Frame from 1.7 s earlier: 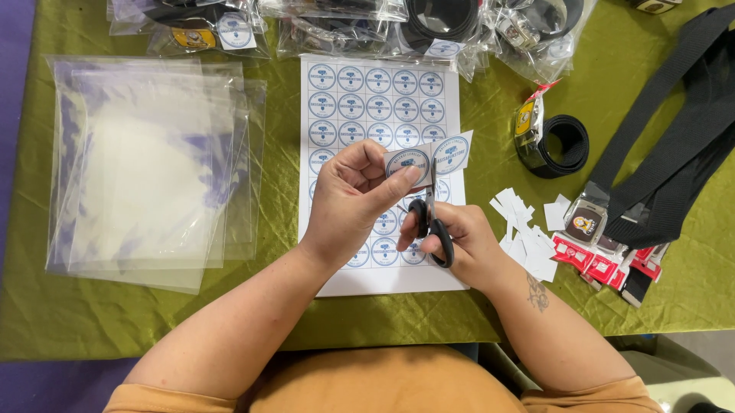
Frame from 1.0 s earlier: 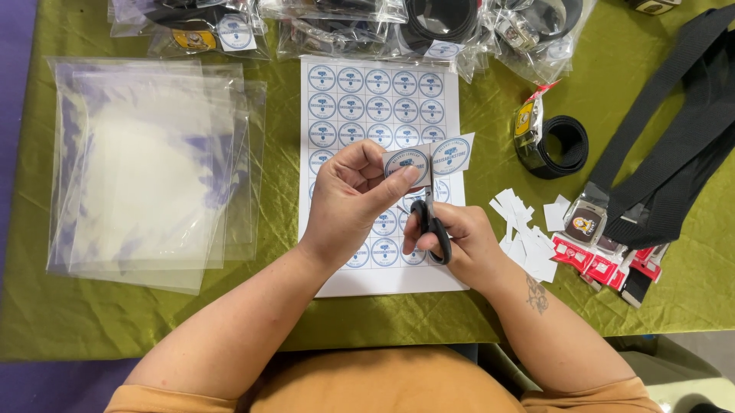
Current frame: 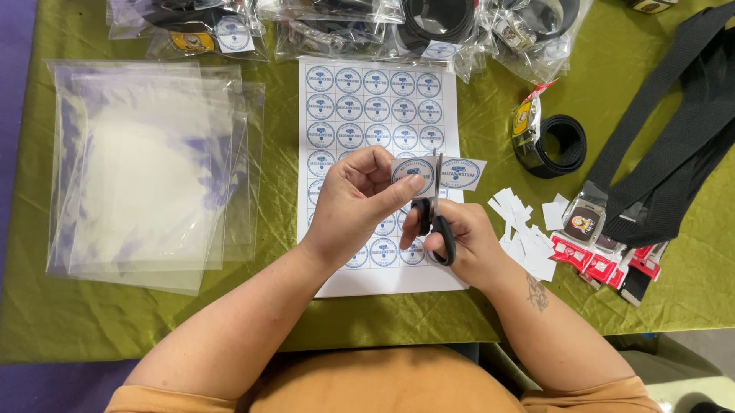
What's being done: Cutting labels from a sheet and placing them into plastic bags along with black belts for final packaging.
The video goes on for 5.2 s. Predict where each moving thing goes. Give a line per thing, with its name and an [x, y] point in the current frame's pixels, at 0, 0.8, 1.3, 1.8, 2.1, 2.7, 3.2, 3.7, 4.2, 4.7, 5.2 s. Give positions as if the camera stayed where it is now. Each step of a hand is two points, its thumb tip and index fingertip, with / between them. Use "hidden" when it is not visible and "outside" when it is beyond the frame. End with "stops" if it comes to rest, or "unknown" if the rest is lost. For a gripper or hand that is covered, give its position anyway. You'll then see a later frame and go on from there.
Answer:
black-handled scissors: [435, 216] [432, 211] [488, 153] [468, 167] stops
cut paper labels with blue logo: [417, 176] [415, 173] [393, 142] [418, 200] stops
clear plastic bag: hidden hidden hidden hidden hidden hidden [146, 173] [146, 173] [158, 167] [302, 152] [400, 310]
left hand: [413, 183]/[399, 187] [408, 181]/[397, 184] [385, 146]/[369, 131] [416, 202]/[420, 185] [414, 202]/[420, 164] [428, 208]/[422, 177] [213, 95]/[201, 41] [214, 76]/[207, 76] [197, 86]/[190, 87] [334, 134]/[331, 139] [412, 210]/[428, 235]
right hand: [427, 251]/[408, 230] [419, 232]/[409, 228] [468, 170]/[483, 160] [480, 190]/[490, 182] [557, 237]/[584, 216] [500, 259]/[525, 225] [485, 193]/[496, 173] [608, 359]/[630, 297] outside [392, 200]/[386, 141] [448, 205]/[456, 196]

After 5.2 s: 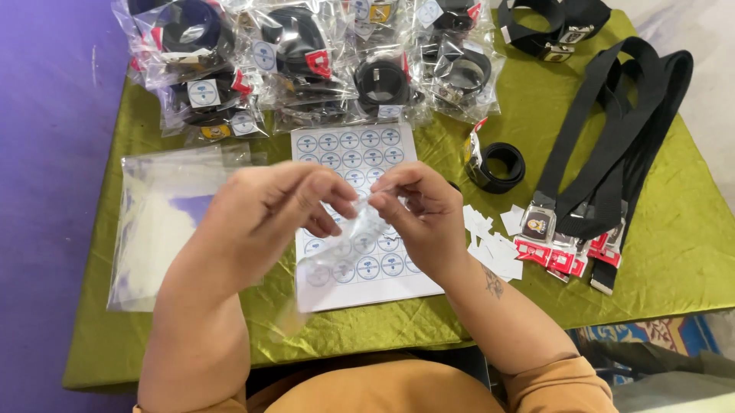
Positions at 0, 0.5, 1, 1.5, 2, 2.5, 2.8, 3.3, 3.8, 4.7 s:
clear plastic bag: [339, 252] [380, 261] [381, 259] [378, 254] [372, 246] [358, 238] [365, 237] [368, 237] [366, 233] [363, 205]
left hand: [323, 176]/[348, 201] [355, 206]/[365, 208] [354, 202]/[355, 218] [342, 187]/[348, 200] [341, 182]/[340, 193] [327, 172]/[323, 183] [287, 153]/[312, 154] [328, 179]/[328, 199] [326, 175]/[328, 198] [303, 163]/[305, 181]
right hand: [370, 190]/[377, 185] [366, 215]/[385, 202] [360, 213]/[380, 210] [362, 206]/[376, 214] [363, 206]/[373, 213] [363, 208]/[373, 216] [373, 196]/[382, 204] [379, 191]/[387, 199] [381, 187]/[392, 197] [406, 227]/[412, 220]

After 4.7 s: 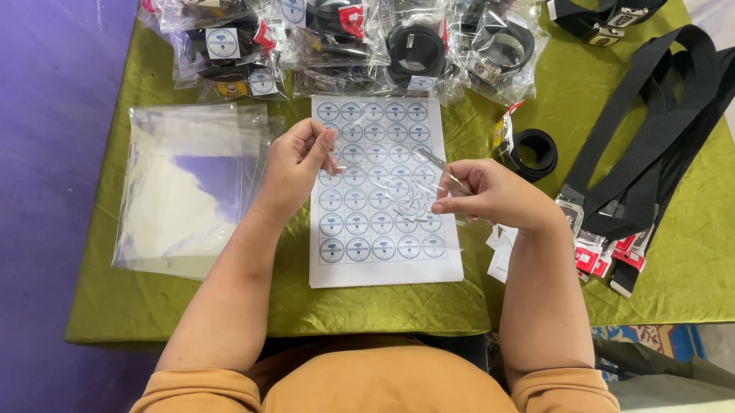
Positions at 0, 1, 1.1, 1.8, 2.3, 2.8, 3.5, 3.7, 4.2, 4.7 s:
clear plastic bag: [393, 181] [407, 160] [407, 158] [404, 138] [392, 98] [383, 213] [396, 213] [392, 203] stops
left hand: [333, 130]/[331, 150] [336, 142]/[356, 155] [336, 145]/[343, 155] [318, 128]/[317, 114] [391, 222]/[337, 104] [353, 165]/[382, 137] [360, 161]/[366, 139] [349, 152]/[358, 139] [340, 146]/[350, 138] [350, 150]/[352, 138]
right hand: [434, 209]/[440, 202] [462, 189]/[461, 186] [463, 191]/[464, 187] [466, 176]/[463, 165] [419, 175]/[389, 146] [481, 135]/[487, 104] [459, 139]/[462, 130] [462, 141]/[460, 127] [461, 145]/[456, 138] [464, 150]/[454, 138]

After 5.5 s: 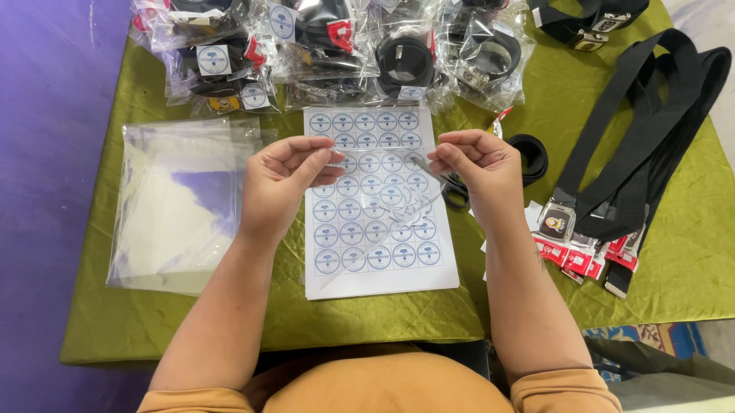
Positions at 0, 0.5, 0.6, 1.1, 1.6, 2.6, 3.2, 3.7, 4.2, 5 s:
clear plastic bag: [370, 206] [343, 125] [338, 130] [380, 145] [396, 161] [384, 231] [402, 167] [331, 124] [326, 130] [331, 151]
rolled black belt with yellow buckle: [524, 155] [524, 155] [524, 155] [524, 155] [524, 155] [524, 155] [524, 155] [508, 147] [463, 146] [404, 166]
left hand: [328, 153]/[330, 144] [356, 183]/[371, 177] [356, 178]/[370, 173] [342, 182]/[353, 178] [339, 188]/[348, 186] [314, 193]/[340, 156] [335, 160]/[333, 166] [348, 169]/[349, 165] [341, 166]/[347, 162] [349, 181]/[350, 154]
right hand: [440, 147]/[442, 139] [494, 151]/[517, 150] [495, 156]/[521, 145] [442, 160]/[452, 124] [454, 160]/[461, 133] [438, 169]/[435, 167] [487, 138]/[492, 131] [490, 149]/[510, 156] [474, 150]/[470, 152] [415, 172]/[403, 163]

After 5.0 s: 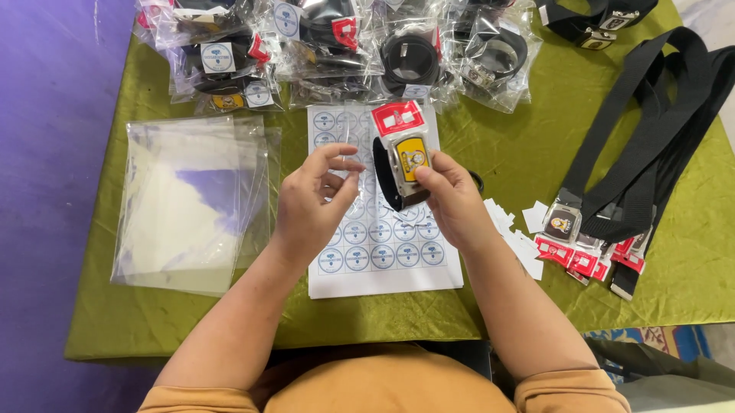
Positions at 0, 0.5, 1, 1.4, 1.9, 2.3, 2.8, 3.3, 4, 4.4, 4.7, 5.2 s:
clear plastic bag: [333, 149] [296, 133] [306, 141] [328, 155] [340, 162] [324, 143] [347, 146] [344, 140] [340, 144] [333, 141] stops
rolled black belt with yellow buckle: [405, 164] [398, 187] [390, 220] [368, 226] [372, 230] [404, 206] [409, 187] [399, 162] [375, 183] [364, 172] [362, 164] [367, 156]
left hand: [351, 179]/[352, 152] [311, 156]/[319, 129] [317, 171]/[336, 151] [337, 178]/[348, 171] [329, 173]/[335, 148] [336, 184]/[357, 153] [379, 204]/[401, 172] [393, 209]/[428, 182] [354, 176]/[342, 153] [347, 167]/[343, 170] [345, 168]/[345, 154] [379, 192]/[380, 172]
right hand: [417, 170]/[405, 161] [402, 204]/[410, 197] [397, 247]/[397, 229] [372, 258]/[373, 241] [377, 259]/[377, 243] [406, 230]/[418, 219] [399, 210]/[414, 205] [396, 183]/[408, 175] [369, 203]/[383, 187] [357, 209]/[370, 180] [370, 196]/[374, 186] [376, 196]/[379, 184]

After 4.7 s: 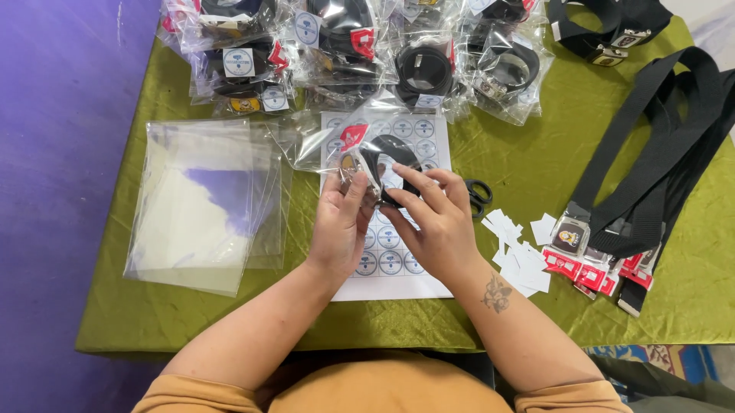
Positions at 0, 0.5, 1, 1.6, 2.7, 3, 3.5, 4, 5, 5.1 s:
clear plastic bag: [350, 143] [349, 143] [355, 140] [353, 142] [359, 153] [370, 159] [372, 172] [384, 178] [353, 154] [359, 158]
rolled black belt with yellow buckle: [382, 170] [389, 162] [380, 165] [376, 164] [377, 167] [383, 159] [376, 163] [383, 162] [310, 142] [313, 150]
left hand: [362, 174]/[362, 160] [394, 198]/[396, 179] [372, 189]/[369, 162] [411, 199]/[386, 149] [361, 178]/[350, 138] [396, 199]/[373, 154] [315, 157]/[343, 135] [337, 184]/[356, 160] [298, 152]/[318, 151] [301, 158]/[323, 161]
right hand: [385, 202]/[390, 192] [391, 203]/[395, 191] [385, 206]/[390, 195] [394, 204]/[390, 191] [373, 214]/[374, 190] [383, 210]/[386, 187] [375, 203]/[381, 183] [382, 202]/[385, 180] [400, 191]/[407, 185] [404, 182]/[410, 182]

